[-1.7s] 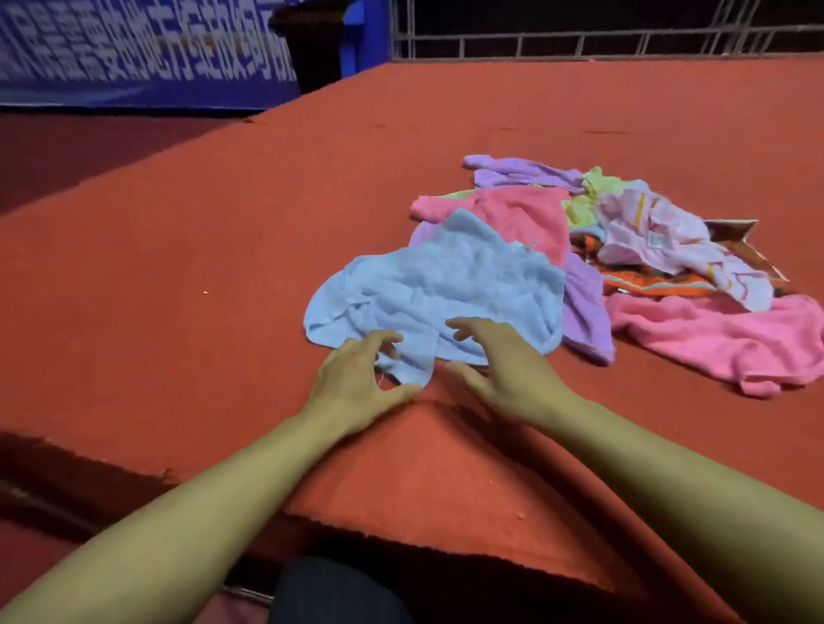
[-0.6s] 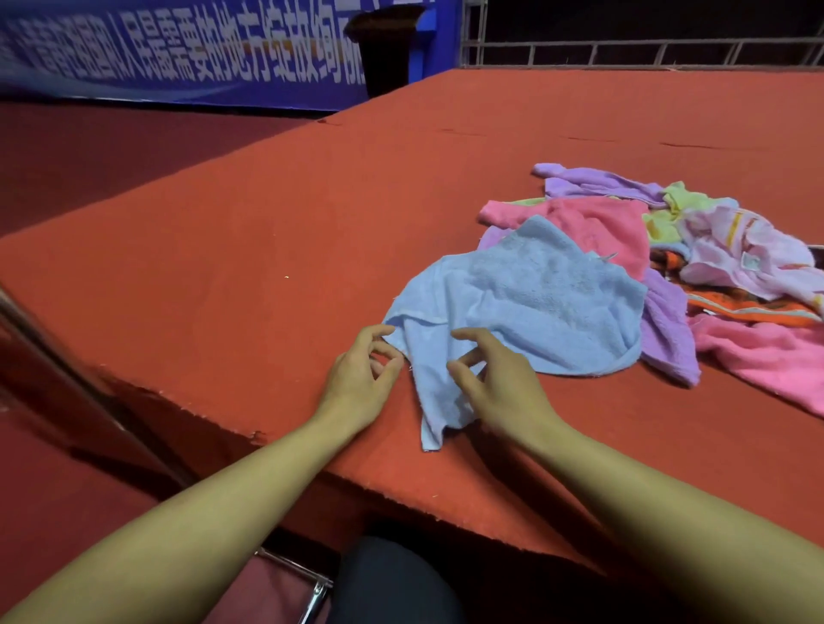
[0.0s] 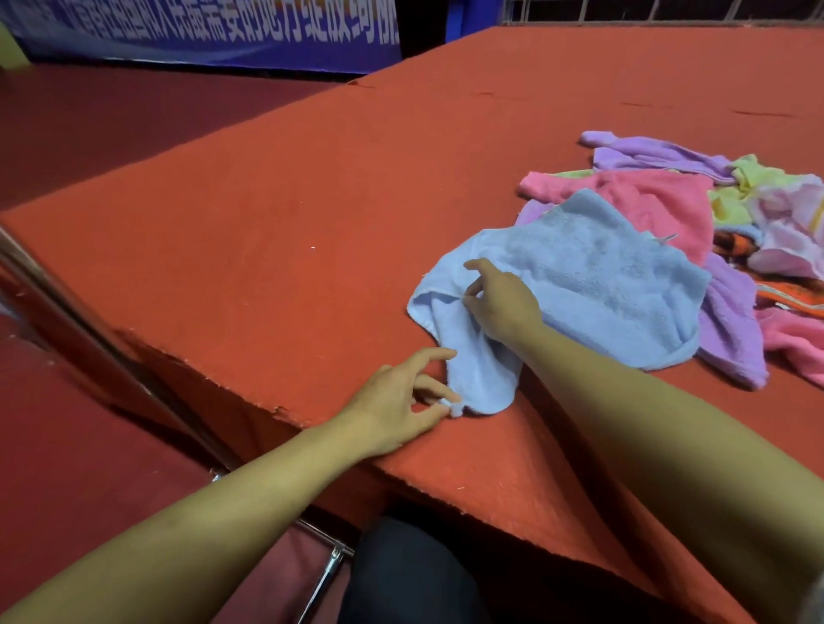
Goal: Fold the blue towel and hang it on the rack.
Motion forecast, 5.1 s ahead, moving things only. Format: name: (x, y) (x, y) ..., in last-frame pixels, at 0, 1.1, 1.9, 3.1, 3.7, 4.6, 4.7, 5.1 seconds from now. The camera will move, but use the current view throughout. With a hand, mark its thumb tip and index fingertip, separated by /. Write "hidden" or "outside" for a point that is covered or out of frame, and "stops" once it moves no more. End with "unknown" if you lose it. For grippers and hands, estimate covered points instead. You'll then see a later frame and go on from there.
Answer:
light blue towel: (566, 286) (478, 318) (491, 302) (451, 304) (548, 378) (571, 340) (573, 337) (596, 420)
left hand: (448, 407)/(460, 352) (257, 370)/(245, 330) (326, 327)/(317, 295) (636, 319)/(634, 291) (765, 605)/(804, 554) outside outside outside
right hand: (475, 296)/(465, 264) (456, 224)/(464, 184) (448, 233)/(446, 203) (665, 252)/(677, 231) outside outside outside outside

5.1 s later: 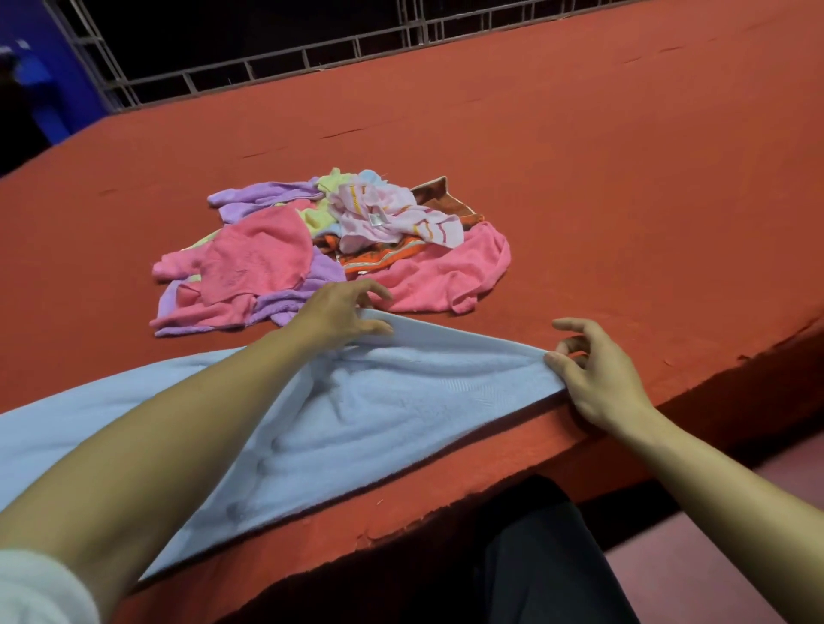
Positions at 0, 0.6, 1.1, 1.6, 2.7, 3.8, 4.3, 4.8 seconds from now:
light blue towel: (245, 457) (304, 430) (425, 379) (430, 386) (303, 349) (281, 397) (295, 448) (312, 461)
left hand: (388, 329)/(387, 298) (395, 238)/(396, 225) (503, 200)/(498, 190) (508, 228)/(501, 215) (110, 375)/(115, 360) (4, 459)/outside outside outside
right hand: (548, 353)/(552, 323) (565, 359)/(574, 323) (647, 324)/(662, 290) (639, 327)/(655, 286) (173, 383)/(166, 357) (151, 404)/(117, 374) (160, 543)/(117, 515) (165, 590)/(124, 557)

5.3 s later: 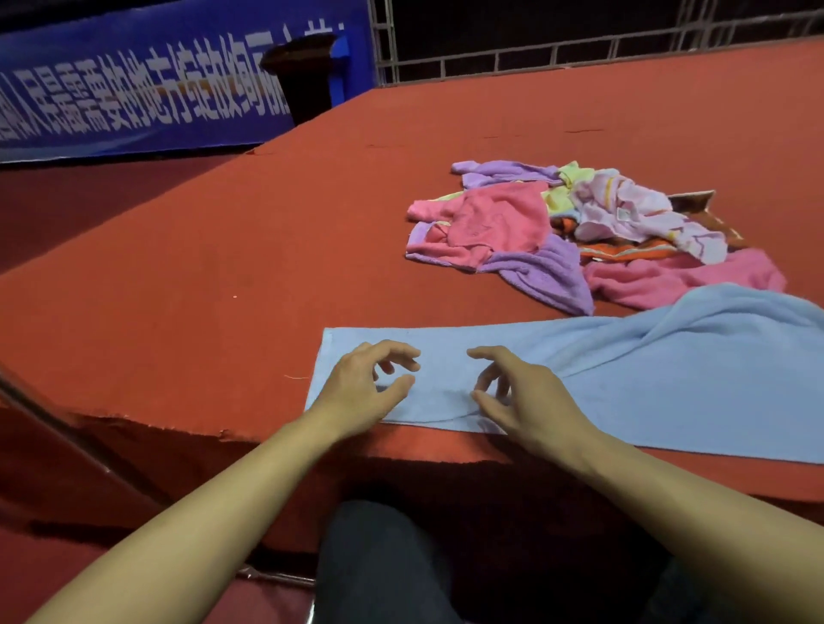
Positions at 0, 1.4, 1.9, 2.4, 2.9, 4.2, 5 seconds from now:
light blue towel: (605, 382) (613, 403) (623, 368) (652, 369) (700, 419) (587, 381) (598, 389)
left hand: (409, 379)/(419, 357) (705, 291)/(706, 270) outside outside outside (737, 388)/(741, 381) (536, 424)/(531, 407)
right hand: (477, 397)/(466, 355) (788, 259)/(783, 231) outside outside outside (823, 395)/(821, 368) (615, 428)/(606, 403)

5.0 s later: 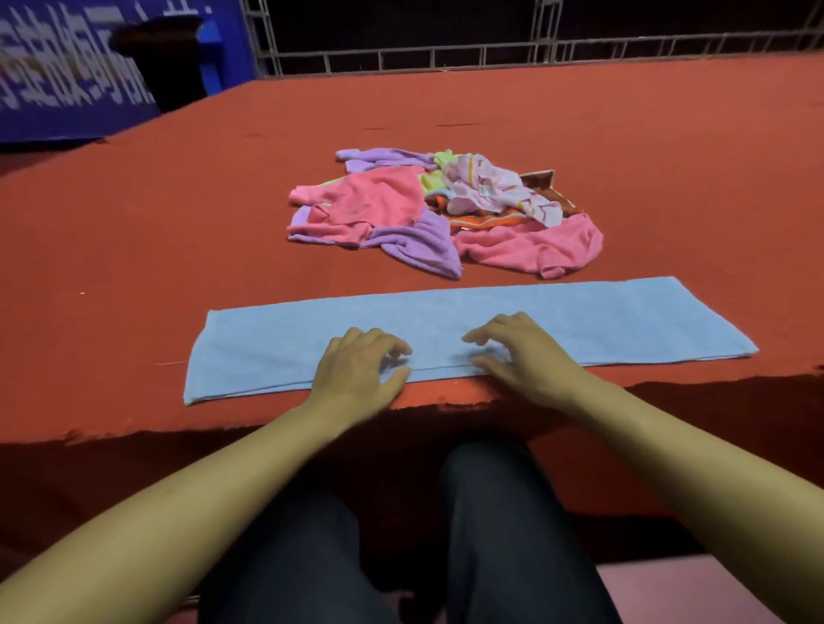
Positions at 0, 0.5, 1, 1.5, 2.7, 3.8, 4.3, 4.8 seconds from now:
light blue towel: (457, 329) (452, 326) (456, 327) (455, 328) (473, 332) (416, 315) (412, 318) (406, 327)
left hand: (407, 368)/(404, 356) (400, 360)/(406, 349) (399, 371)/(404, 360) (399, 377)/(407, 364) (464, 336)/(461, 305) (222, 318)/(221, 305) (213, 316)/(217, 299) (172, 336)/(168, 313)
right hand: (473, 361)/(466, 341) (473, 353)/(460, 336) (480, 358)/(463, 338) (473, 375)/(456, 357) (503, 318)/(504, 292) (275, 303)/(264, 283) (280, 301)/(268, 288) (261, 324)/(241, 300)

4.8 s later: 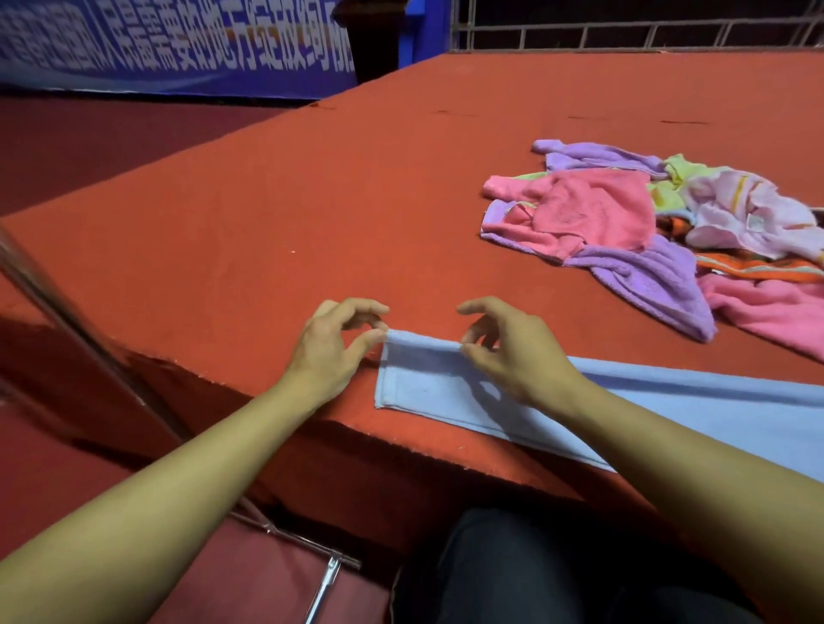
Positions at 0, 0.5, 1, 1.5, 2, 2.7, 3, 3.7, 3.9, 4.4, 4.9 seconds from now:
light blue towel: (669, 414) (690, 441) (759, 453) (706, 434) (786, 481) outside (779, 444) (801, 465) (760, 457) (741, 455) (772, 467)
left hand: (380, 331)/(385, 310) (379, 400)/(390, 374) (458, 387)/(479, 359) outside outside outside outside outside outside (658, 431)/(674, 405) (678, 444)/(689, 422)
right hand: (470, 346)/(456, 313) (466, 411)/(451, 376) (538, 404)/(522, 360) outside outside outside outside outside outside outside outside

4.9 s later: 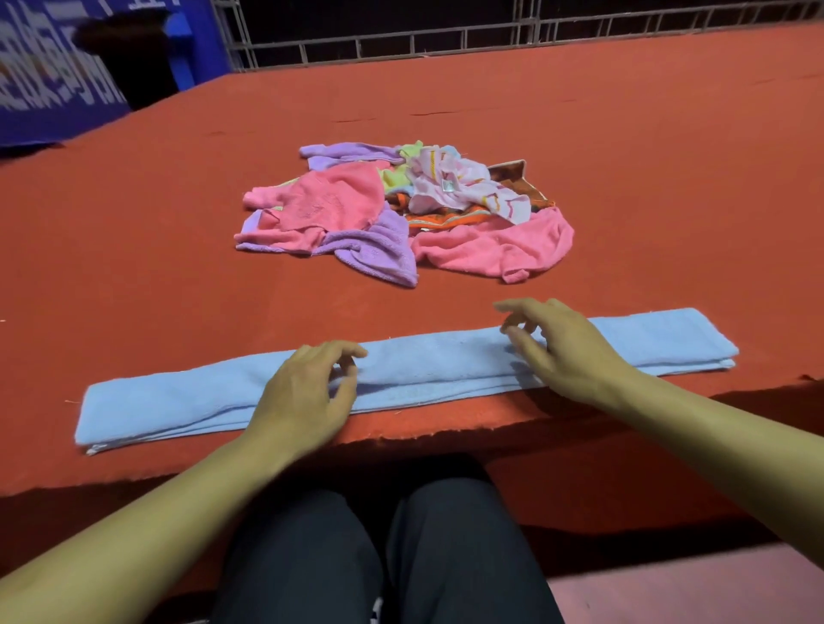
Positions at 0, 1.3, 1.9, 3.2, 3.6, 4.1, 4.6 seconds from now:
light blue towel: (418, 367) (448, 369) (403, 376) (340, 378) (392, 375) (441, 369) (365, 379)
left hand: (352, 376)/(364, 355) (220, 414)/(230, 393) (119, 386)/(133, 378) (66, 433)/(34, 403) (171, 392)/(192, 347) (298, 390)/(309, 331) (519, 389)/(521, 340)
right hand: (511, 330)/(493, 306) (334, 397)/(314, 368) (259, 392)/(243, 379) (82, 398)/(66, 368) (217, 363)/(214, 324) (313, 361)/(312, 314) (568, 349)/(564, 315)

